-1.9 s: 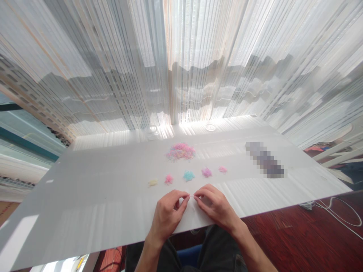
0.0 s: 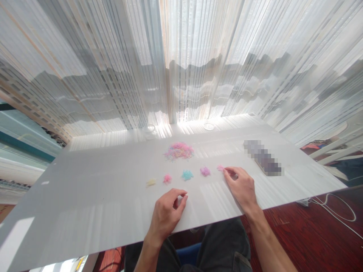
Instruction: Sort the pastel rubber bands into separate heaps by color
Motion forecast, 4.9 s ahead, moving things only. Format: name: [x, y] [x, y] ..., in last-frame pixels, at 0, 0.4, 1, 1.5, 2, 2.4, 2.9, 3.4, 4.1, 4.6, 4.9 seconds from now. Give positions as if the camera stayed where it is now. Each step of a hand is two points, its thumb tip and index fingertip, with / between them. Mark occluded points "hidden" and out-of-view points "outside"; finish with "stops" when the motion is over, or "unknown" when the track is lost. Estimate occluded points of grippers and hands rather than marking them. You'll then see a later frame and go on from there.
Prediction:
small clump of pink and lilac rubber bands: hidden hidden hidden hidden hidden [182, 145] [177, 144] [176, 142] [177, 143] [185, 154] [186, 187]
left hand: [185, 196]/[187, 195] [183, 194]/[184, 193] [159, 187]/[158, 183] [162, 186]/[163, 185] [181, 156]/[181, 143] [182, 146]/[183, 146] [179, 144]/[180, 145] [179, 143]/[180, 144] [179, 144]/[181, 146] [185, 156]/[187, 159] [186, 189]/[189, 192]
right hand: [225, 168]/[224, 171] [188, 179]/[186, 181] [172, 179]/[171, 180] [198, 187]/[196, 188] [203, 184]/[201, 188] stops

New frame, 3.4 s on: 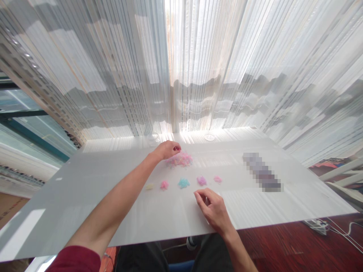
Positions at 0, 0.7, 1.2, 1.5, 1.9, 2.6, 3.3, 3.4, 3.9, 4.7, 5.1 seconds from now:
small clump of pink and lilac rubber bands: [176, 150] [177, 151] [183, 162] [181, 194] [180, 204] stops
left hand: [178, 151]/[180, 152] [178, 152]/[180, 154] [181, 164]/[184, 167] [181, 196]/[183, 200] [182, 204]/[185, 202] [179, 212]/[182, 200] [180, 213]/[184, 204] [180, 213]/[184, 204] [179, 213]/[183, 206] [179, 211]/[182, 200] [176, 207]/[181, 199]
right hand: [197, 194]/[195, 198] [196, 194]/[195, 198] [196, 194]/[194, 198] [196, 193]/[194, 197] [196, 193]/[194, 197] [192, 175]/[190, 173] [184, 161]/[185, 151] [186, 159]/[187, 150] [189, 151]/[183, 150] [189, 204]/[183, 200] [189, 202]/[185, 202]

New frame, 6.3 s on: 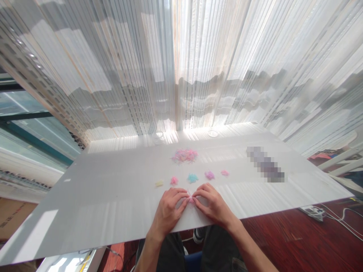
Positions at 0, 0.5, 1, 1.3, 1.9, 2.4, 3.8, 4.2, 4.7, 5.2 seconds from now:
left hand: [187, 199]/[190, 198] [188, 200]/[189, 197] [187, 199]/[189, 198] [188, 200]/[189, 198] [188, 200]/[189, 197] [186, 199]/[189, 198] [186, 202]/[189, 199] [186, 202]/[189, 201] [186, 201]/[189, 201] [172, 182]/[173, 183]

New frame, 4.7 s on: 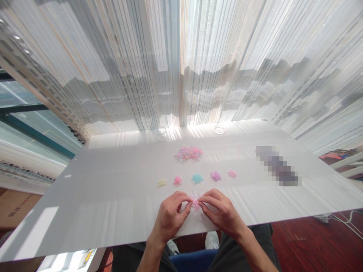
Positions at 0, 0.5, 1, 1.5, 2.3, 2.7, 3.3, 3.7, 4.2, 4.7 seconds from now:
left hand: [190, 204]/[193, 203] [175, 183]/[176, 183] [173, 184]/[175, 179] [169, 185]/[172, 176] [171, 190]/[177, 179] [171, 190]/[178, 180] [193, 204]/[196, 197] [194, 204]/[196, 201] stops

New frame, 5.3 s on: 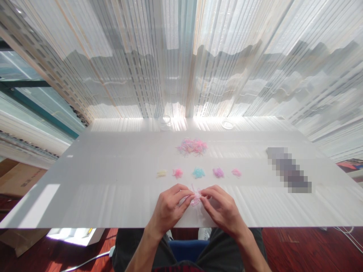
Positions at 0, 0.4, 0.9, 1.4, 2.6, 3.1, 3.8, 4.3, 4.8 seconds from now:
left hand: [191, 197]/[195, 196] [193, 198]/[197, 197] [193, 199]/[198, 198] [192, 197]/[195, 197] [176, 170]/[177, 170] [174, 175]/[176, 172] [174, 178]/[175, 171] [187, 193]/[189, 187] [189, 196]/[192, 195]
right hand: [203, 198]/[199, 196] [202, 198]/[197, 192] [201, 199]/[198, 195] [201, 199]/[200, 201] [204, 197]/[201, 198] [204, 196]/[200, 199] [204, 196]/[200, 198] [210, 191]/[205, 190] [200, 198]/[197, 193]

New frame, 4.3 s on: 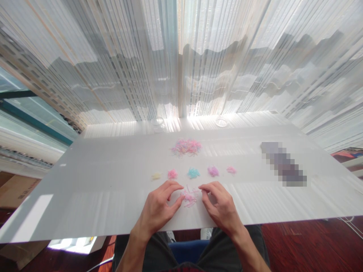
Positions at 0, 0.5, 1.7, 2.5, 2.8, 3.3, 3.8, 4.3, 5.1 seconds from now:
left hand: [181, 195]/[184, 189] [184, 198]/[187, 196] [186, 197]/[189, 197] [185, 197]/[189, 196] [186, 197]/[189, 197] [185, 198]/[189, 196] [185, 197]/[189, 195] [187, 200]/[191, 198] [186, 198]/[189, 198]
right hand: [204, 191]/[199, 191] [195, 199]/[192, 194] [196, 195]/[193, 196] [195, 197]/[193, 197] [196, 197]/[193, 197] [196, 197]/[192, 196] [197, 196]/[193, 197] [196, 198]/[191, 197] [197, 198]/[195, 199]

